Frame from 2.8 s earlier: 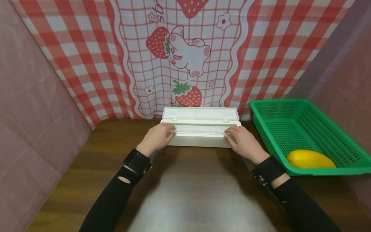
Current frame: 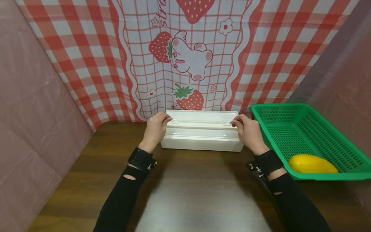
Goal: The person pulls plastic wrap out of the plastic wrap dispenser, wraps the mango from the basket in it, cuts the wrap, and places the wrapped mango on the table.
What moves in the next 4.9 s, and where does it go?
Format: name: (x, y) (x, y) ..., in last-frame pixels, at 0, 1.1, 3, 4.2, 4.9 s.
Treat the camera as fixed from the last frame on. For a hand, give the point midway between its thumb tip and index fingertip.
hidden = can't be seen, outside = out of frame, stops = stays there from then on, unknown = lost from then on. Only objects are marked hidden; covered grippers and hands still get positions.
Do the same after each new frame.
clear plastic wrap sheet: (202, 128) (202, 120) (200, 144) (199, 154) (198, 158)
left hand: (175, 119) (173, 109) (171, 154) (174, 166) (172, 171)
right hand: (236, 121) (241, 113) unknown

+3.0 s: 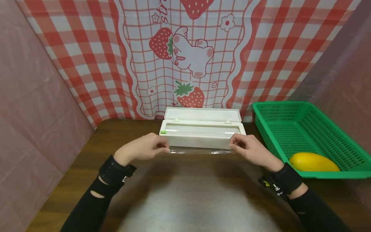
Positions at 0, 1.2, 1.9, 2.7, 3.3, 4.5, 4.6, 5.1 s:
clear plastic wrap sheet: (201, 142) (199, 152) stops
left hand: (172, 152) (174, 164) (172, 169) (168, 151) (173, 128) (174, 131) (173, 130) (168, 142)

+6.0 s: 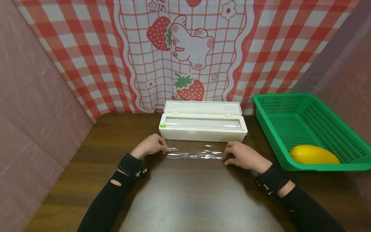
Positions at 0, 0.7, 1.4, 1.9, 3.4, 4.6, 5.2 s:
yellow mango: (314, 155) (314, 155) (314, 155) (314, 155) (287, 129) (194, 144) (196, 148)
left hand: (171, 150) (171, 153) (166, 140) (168, 128) (170, 148) (172, 158) (174, 158)
right hand: (228, 160) (232, 165) (239, 153) (288, 141) (283, 131) (191, 146) (193, 148)

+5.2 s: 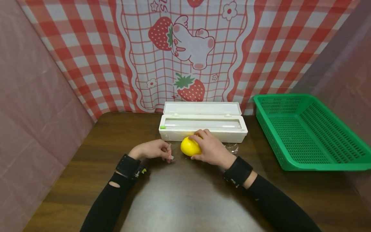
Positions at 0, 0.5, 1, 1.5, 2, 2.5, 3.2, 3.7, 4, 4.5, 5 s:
clear plastic wrap sheet: (200, 153) (197, 150) (200, 146) (199, 147) (199, 147) (200, 145) (205, 145) (205, 146) (205, 145) (202, 143) (201, 143)
left hand: (174, 158) (173, 160) (181, 150) (180, 161) (182, 155) (192, 144) (195, 144) (194, 143) (195, 149) (194, 147) (192, 151)
right hand: (193, 147) (190, 146) (190, 149) (191, 149) (191, 149) (196, 149) (236, 149) (240, 153) (238, 151) (221, 141) (220, 141)

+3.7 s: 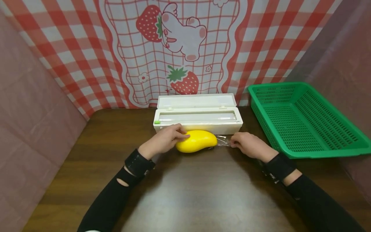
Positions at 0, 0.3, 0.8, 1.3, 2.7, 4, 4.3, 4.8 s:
left hand: (190, 138) (191, 143) (189, 142) (187, 146) (186, 141) (185, 136) stops
right hand: (235, 146) (234, 144) (216, 135) (216, 134) (213, 135) (210, 137) stops

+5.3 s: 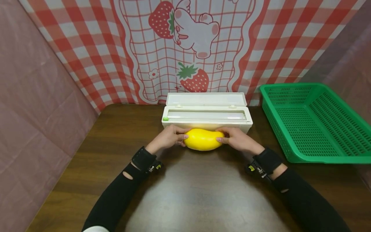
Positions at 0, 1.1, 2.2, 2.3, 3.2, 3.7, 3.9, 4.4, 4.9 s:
left hand: (193, 132) (212, 141) (212, 134) (212, 133) (210, 139) (204, 137) stops
right hand: (218, 135) (220, 135) (215, 138) (214, 138) (213, 138) (213, 136) (213, 133) (211, 139) (211, 138)

